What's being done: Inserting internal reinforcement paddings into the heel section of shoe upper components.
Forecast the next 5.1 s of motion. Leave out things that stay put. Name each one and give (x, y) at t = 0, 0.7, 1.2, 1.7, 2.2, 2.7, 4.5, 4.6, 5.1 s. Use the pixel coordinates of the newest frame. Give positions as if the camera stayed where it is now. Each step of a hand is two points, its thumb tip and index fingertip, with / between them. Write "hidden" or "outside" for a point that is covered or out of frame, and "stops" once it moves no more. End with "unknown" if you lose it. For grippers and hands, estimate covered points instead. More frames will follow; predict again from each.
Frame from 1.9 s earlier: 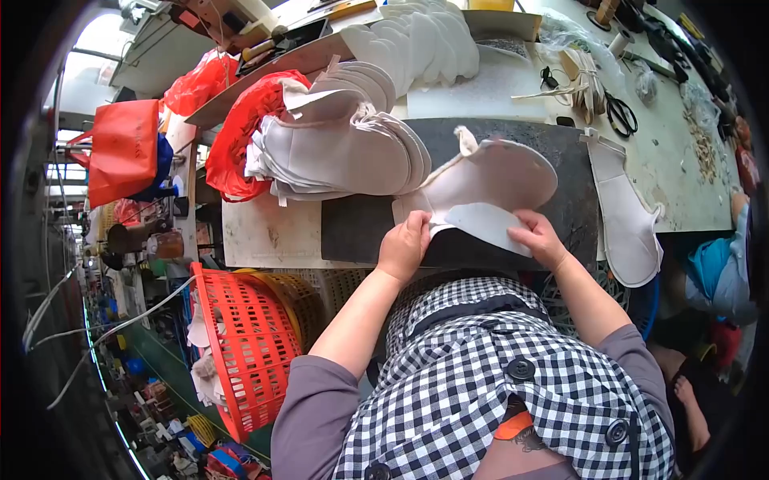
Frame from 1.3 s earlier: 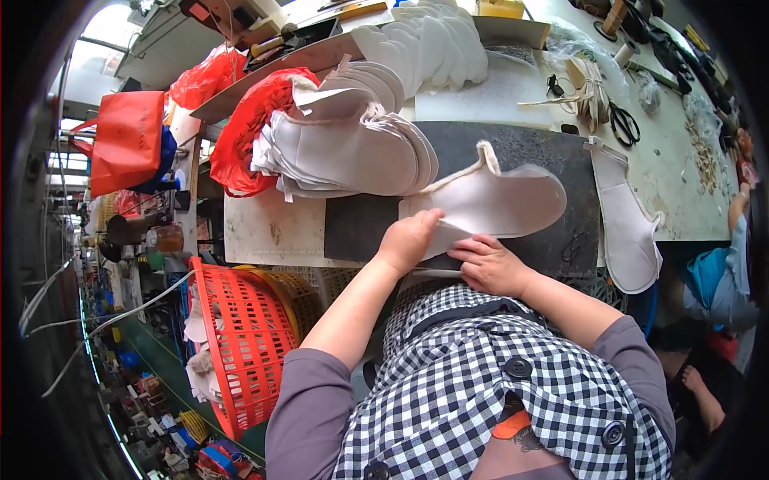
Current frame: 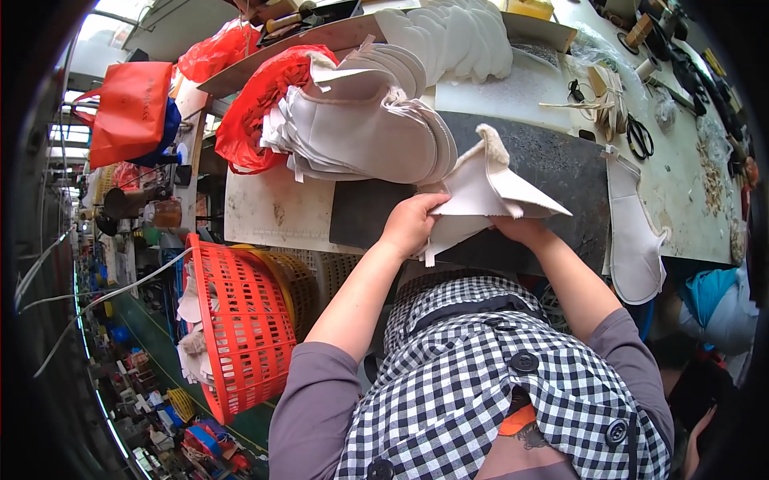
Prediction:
left hand: (434, 217)/(448, 198) (432, 234)/(452, 203) (431, 215)/(446, 190) (432, 227)/(444, 191) (434, 229)/(450, 194) (435, 269)/(436, 250) (427, 236)/(422, 234) (426, 237)/(422, 234) (473, 274)/(480, 262)
right hand: (483, 211)/(483, 199) (479, 219)/(479, 193) (482, 197)/(485, 194) (481, 199)/(483, 196) (481, 203)/(480, 198) (478, 197)/(477, 191) (471, 204)/(474, 184) stops

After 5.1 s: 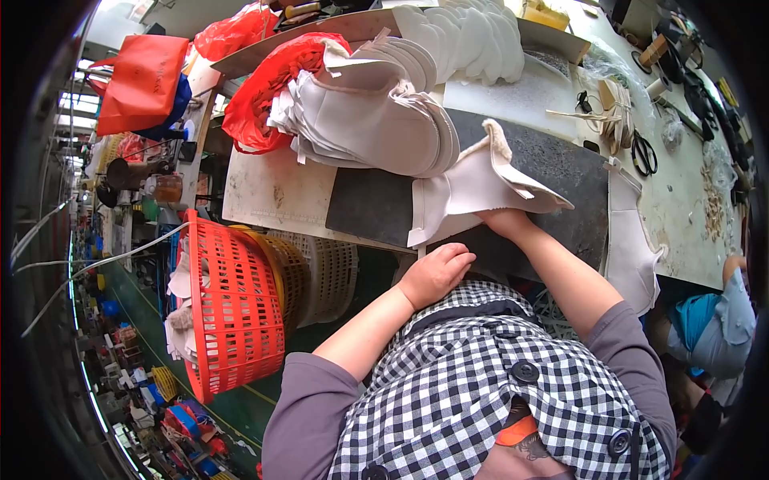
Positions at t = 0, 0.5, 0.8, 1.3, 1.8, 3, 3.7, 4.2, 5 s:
fur-trimmed pale shoe upper: (481, 186) (483, 183) (483, 181) (486, 181) (490, 184) (482, 194) (486, 197) (483, 208) (490, 210)
left hand: (465, 272)/(474, 260) (458, 262)/(453, 225) (470, 264)/(455, 217) (466, 261)/(458, 215) (474, 252)/(477, 212) (440, 240)/(445, 218) (448, 233)/(457, 199) (467, 233)/(478, 200) (506, 253)/(527, 225)
right hand: (467, 199)/(471, 179) (473, 190)/(476, 176) (484, 192)/(482, 185) (496, 198)/(505, 176) (504, 232)/(499, 218) (469, 229)/(448, 220) (469, 245)/(449, 238) (537, 225)/(541, 209) (544, 213)/(556, 198)

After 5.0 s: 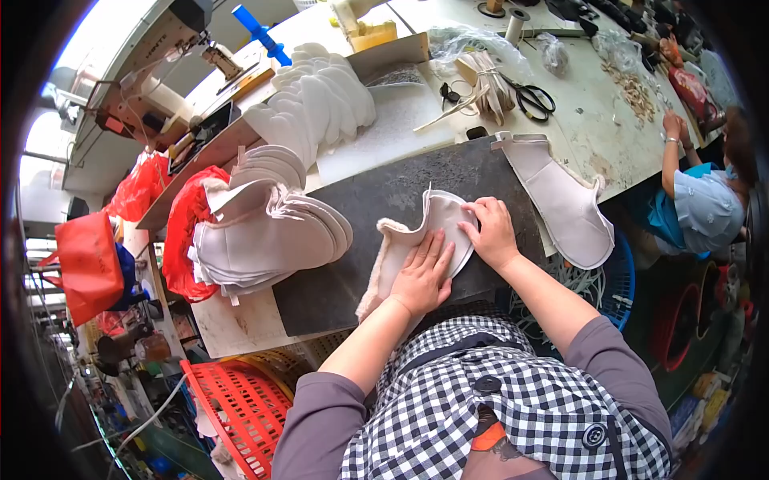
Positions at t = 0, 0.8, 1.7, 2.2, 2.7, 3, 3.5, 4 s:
fur-trimmed pale shoe upper: (411, 252) (411, 250) (410, 256) (422, 261) (415, 277) (532, 196) (546, 186) (552, 188)
left hand: (447, 279)/(452, 245) (434, 254)/(441, 223) (453, 289)/(448, 251) (410, 329)/(406, 298) (349, 316)/(339, 314) (369, 260)/(359, 242) (307, 271)/(298, 242) (280, 273)/(270, 252)
right hand: (462, 225)/(465, 205) (448, 203)/(451, 197) (448, 228)/(442, 187) (463, 213)/(455, 204) (486, 267)/(475, 256) (576, 255)/(584, 245) (563, 237)/(585, 210) (344, 232)/(337, 202)

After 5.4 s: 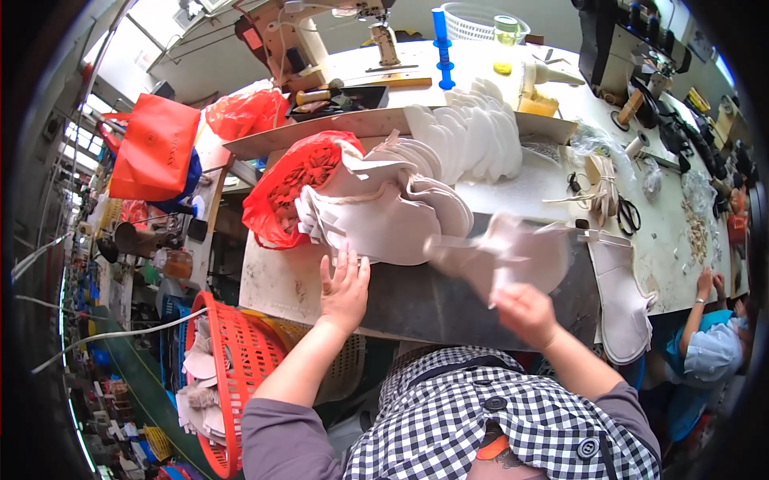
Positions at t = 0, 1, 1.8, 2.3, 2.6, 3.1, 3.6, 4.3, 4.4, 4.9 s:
fur-trimmed pale shoe upper: (505, 258) (496, 254) (488, 284) (490, 297) (498, 283) (509, 274) (506, 264) (495, 252) stops
white heel reinforcement padding: hidden (514, 103) (542, 327) (496, 261) (520, 264) (471, 316) (484, 267) (472, 254) (471, 270) (463, 276)
left hand: (360, 280)/(363, 260) (476, 265)/(490, 252) (460, 334)/(478, 294) (452, 314)/(461, 302) (469, 298)/(473, 290) (471, 264)/(471, 254) (474, 322)/(474, 299) (450, 306)/(456, 286) (444, 303)/(448, 277) (442, 283)/(445, 265)
right hand: (506, 308)/(499, 294) (543, 110)/(534, 106) (530, 349)/(538, 327) (496, 289)/(494, 278) (528, 283)/(528, 260) (483, 321)/(480, 306) (494, 279)/(489, 268) (486, 253)/(473, 240) (487, 264)/(475, 253) (474, 270)/(481, 255)

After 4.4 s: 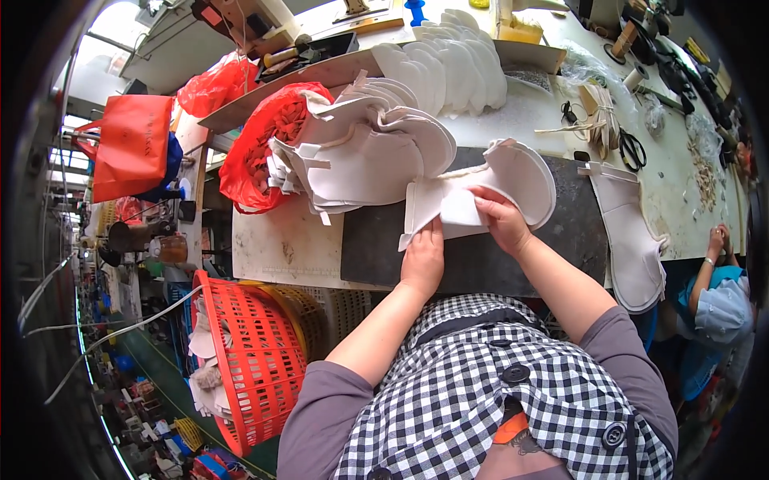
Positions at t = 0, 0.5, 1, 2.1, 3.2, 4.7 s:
fur-trimmed pale shoe upper: (478, 190) (481, 190) (477, 193) (479, 195) (491, 201) (459, 228)
left hand: (436, 249)/(437, 220) (430, 226)/(432, 207) (431, 225)/(426, 203) (477, 269)/(475, 234) (463, 209)/(451, 180) (428, 276)/(433, 266)
right hand: (477, 202)/(463, 191) (465, 210)/(474, 194) (463, 211)/(476, 187) (467, 212)/(473, 200) (542, 182)/(544, 168) (452, 266)/(443, 247)

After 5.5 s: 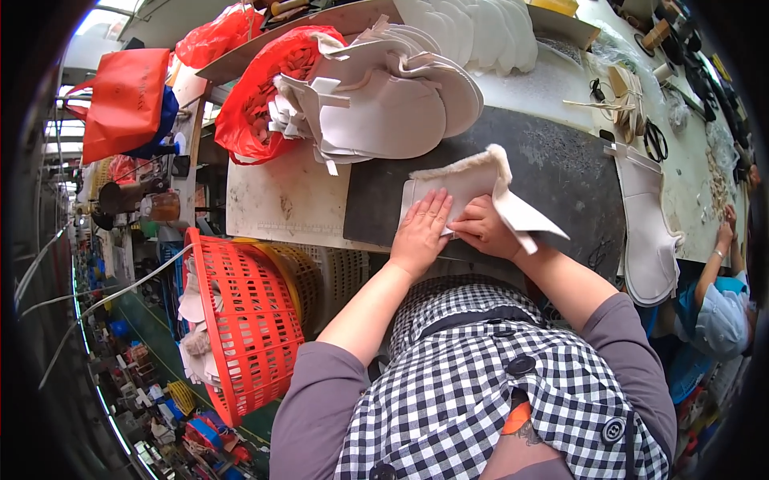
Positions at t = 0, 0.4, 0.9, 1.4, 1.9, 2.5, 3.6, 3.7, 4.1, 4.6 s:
fur-trimmed pale shoe upper: (471, 194) (471, 202) (476, 198) (485, 196) (488, 202) (478, 192) (478, 191) (476, 191) (479, 190) (469, 209)
left hand: (447, 237)/(450, 197) (451, 255)/(462, 212) (452, 258)/(462, 228) (470, 211)/(485, 183) (490, 244)/(500, 204) (482, 232)/(486, 218) (482, 245)/(496, 213) (478, 251)/(495, 221) (477, 250)/(494, 224) (460, 212)/(450, 174)
right hand: (459, 235)/(455, 227) (486, 253)/(476, 248) (487, 193)/(481, 192) (542, 180)/(542, 168) (526, 209)/(528, 187) (511, 229)/(508, 216) (518, 236)/(506, 207) (511, 242)/(513, 197) (539, 231)/(549, 190) (543, 214)/(547, 208)

